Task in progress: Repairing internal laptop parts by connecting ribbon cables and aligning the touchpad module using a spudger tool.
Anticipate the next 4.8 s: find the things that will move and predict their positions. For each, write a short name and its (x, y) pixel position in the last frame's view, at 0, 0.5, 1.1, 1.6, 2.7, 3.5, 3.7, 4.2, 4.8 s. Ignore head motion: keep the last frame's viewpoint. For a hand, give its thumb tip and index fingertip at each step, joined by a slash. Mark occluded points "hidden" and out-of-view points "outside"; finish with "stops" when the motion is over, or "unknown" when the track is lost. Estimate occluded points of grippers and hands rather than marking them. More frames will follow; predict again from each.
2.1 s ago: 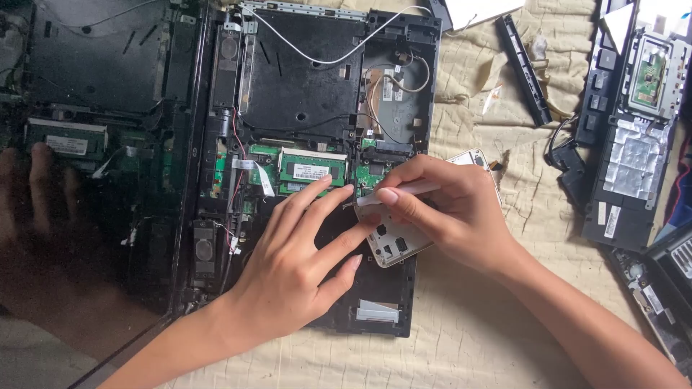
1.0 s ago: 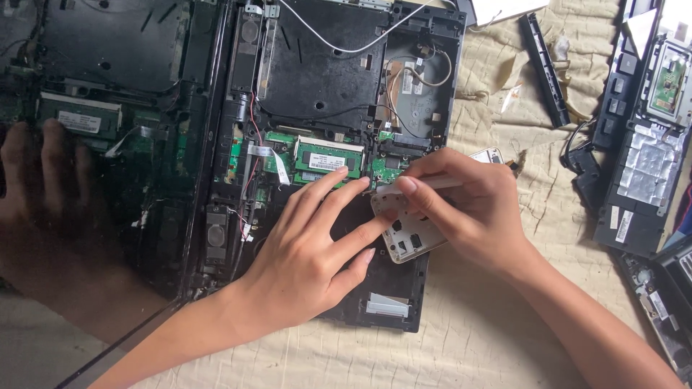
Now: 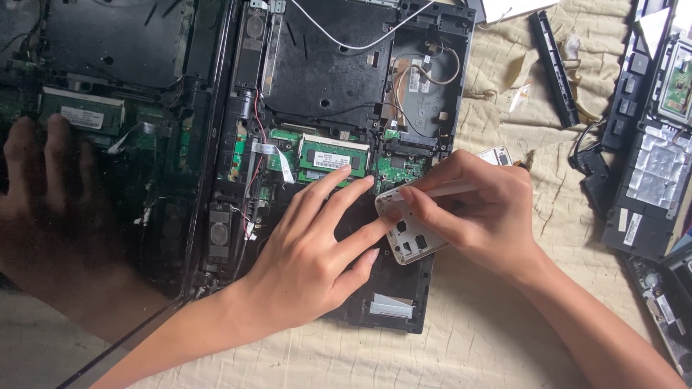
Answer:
white precision screwdriver: (436, 190) (436, 191) (435, 191) (434, 193) (426, 200) hidden hidden hidden (408, 210)
left hand: (370, 246)/(398, 212) (371, 245)/(396, 213) (371, 246)/(396, 213) (370, 247)/(395, 214) (371, 246)/(391, 217) (374, 251)/(382, 220) (371, 247)/(385, 214) (370, 246)/(375, 222) (368, 244)/(386, 208)
right hand: (404, 193)/(418, 201) (403, 194)/(417, 199) (402, 195)/(416, 201) (399, 199)/(416, 204) (393, 201)/(405, 206) (374, 200)/(394, 218) (365, 201)/(396, 207) (351, 198)/(382, 194) (385, 209)/(402, 204)

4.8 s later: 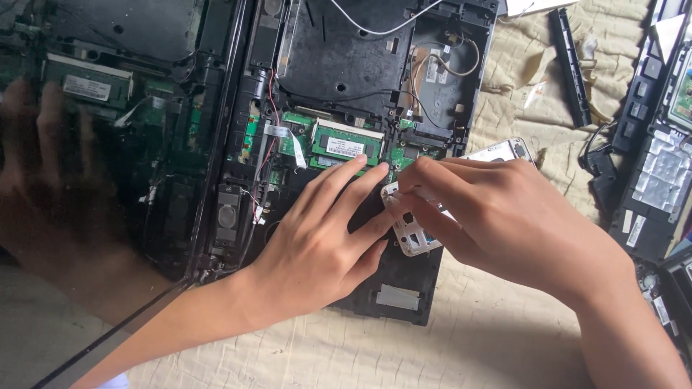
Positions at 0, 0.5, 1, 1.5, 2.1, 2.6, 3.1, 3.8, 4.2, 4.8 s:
white precision screwdriver: (430, 202) (429, 189) (432, 197) (430, 197) (421, 190) (413, 184) (411, 182) hidden hidden hidden
left hand: (383, 236)/(405, 200) (383, 235)/(400, 201) (383, 234)/(400, 199) (384, 235)/(401, 198) (382, 235)/(400, 199) (383, 235)/(399, 201) (386, 235)/(402, 198) (385, 235)/(401, 198) (385, 232)/(395, 202) (387, 236)/(387, 211)
right hand: (407, 200)/(424, 197) (413, 209)/(418, 190) (413, 202)/(423, 198) (408, 202)/(418, 195) (411, 202)/(418, 195) (408, 192)/(417, 195) (408, 192)/(409, 192) (409, 189)/(411, 189) (396, 189)/(395, 174) (387, 193)/(388, 177)

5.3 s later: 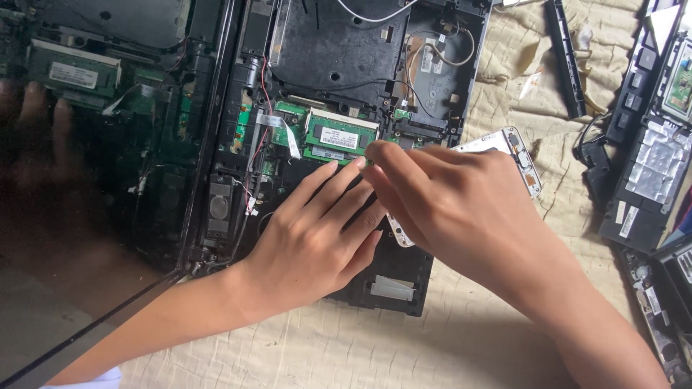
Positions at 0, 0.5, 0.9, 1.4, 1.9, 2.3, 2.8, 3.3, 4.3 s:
white Samsung phone frame: (460, 186) (455, 188) (457, 189) (457, 190) (456, 188) (463, 183) (466, 172) (481, 158) (479, 169)
left hand: (379, 229)/(385, 197) (378, 226)/(379, 204) (378, 230)/(380, 198) (380, 230)/(381, 201) (379, 228)/(382, 200) (381, 233)/(387, 193) (390, 249)/(406, 220) (398, 266)/(405, 247) (429, 276)/(445, 253)
right hand: (371, 176)/(382, 169) (391, 186)/(404, 197) (386, 187)/(396, 183) (379, 156)/(406, 183) (428, 200)/(410, 204) (398, 168)/(391, 154) (417, 202)/(431, 208) (506, 239)/(509, 226) (459, 247)/(480, 230)

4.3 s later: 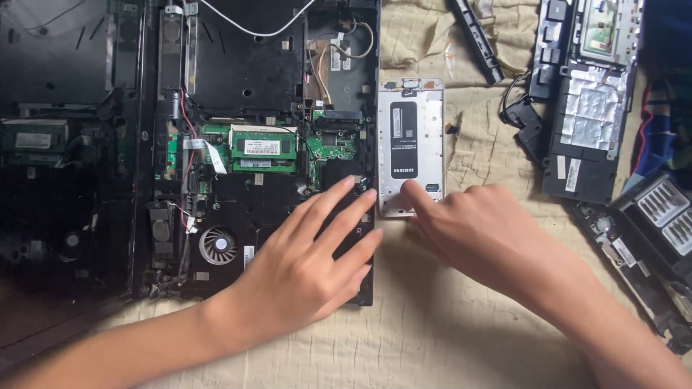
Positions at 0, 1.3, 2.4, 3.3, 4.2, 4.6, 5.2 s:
white Samsung phone frame: (411, 148) (434, 160) stops
white precision screwdriver: hidden (452, 230) (440, 238) hidden hidden hidden hidden
left hand: (365, 258)/(373, 234) (409, 272)/(437, 229) (407, 264)/(428, 230) (411, 267)/(430, 231) (411, 273)/(432, 229) (412, 268)/(428, 212) (408, 267)/(426, 213)
right hand: (408, 228)/(424, 208) (460, 243)/(468, 233) (459, 266)/(444, 249) (461, 263)/(452, 267) (466, 254)/(452, 245) (457, 250)/(461, 268) (484, 274)/(449, 257)

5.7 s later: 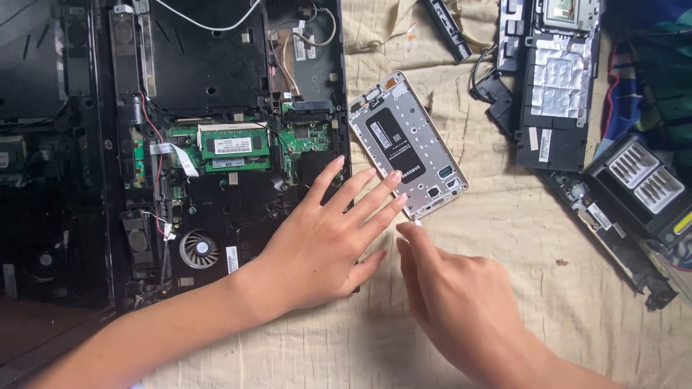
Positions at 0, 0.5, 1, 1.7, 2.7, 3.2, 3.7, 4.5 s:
white precision screwdriver: (417, 224) hidden hidden hidden hidden hidden hidden (529, 180)
left hand: (391, 252)/(404, 198) (385, 247)/(403, 204) (386, 246)/(402, 208) (387, 248)/(402, 207) (388, 244)/(401, 205) (387, 245)/(400, 206) (389, 249)/(401, 206) (394, 259)/(420, 212)
right hand: (404, 254)/(405, 235) (434, 235)/(423, 221) (437, 242)/(425, 237) (428, 229)/(445, 252) (431, 233)/(422, 222) (458, 247)/(422, 222) (432, 232)/(431, 224) (518, 174)/(529, 175)

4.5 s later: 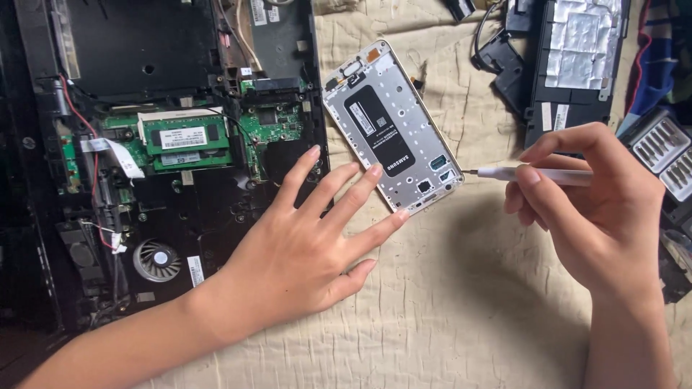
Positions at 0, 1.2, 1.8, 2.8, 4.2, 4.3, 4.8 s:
white precision screwdriver: (535, 175) (475, 230) (447, 258) (449, 240) (457, 208) (457, 206) (545, 227)
right hand: (521, 168)/(535, 169) (462, 234)/(458, 223) (432, 269)/(425, 250) (433, 228)/(439, 228) (444, 216)/(424, 188) (473, 194)/(451, 161) (543, 199)/(516, 194)

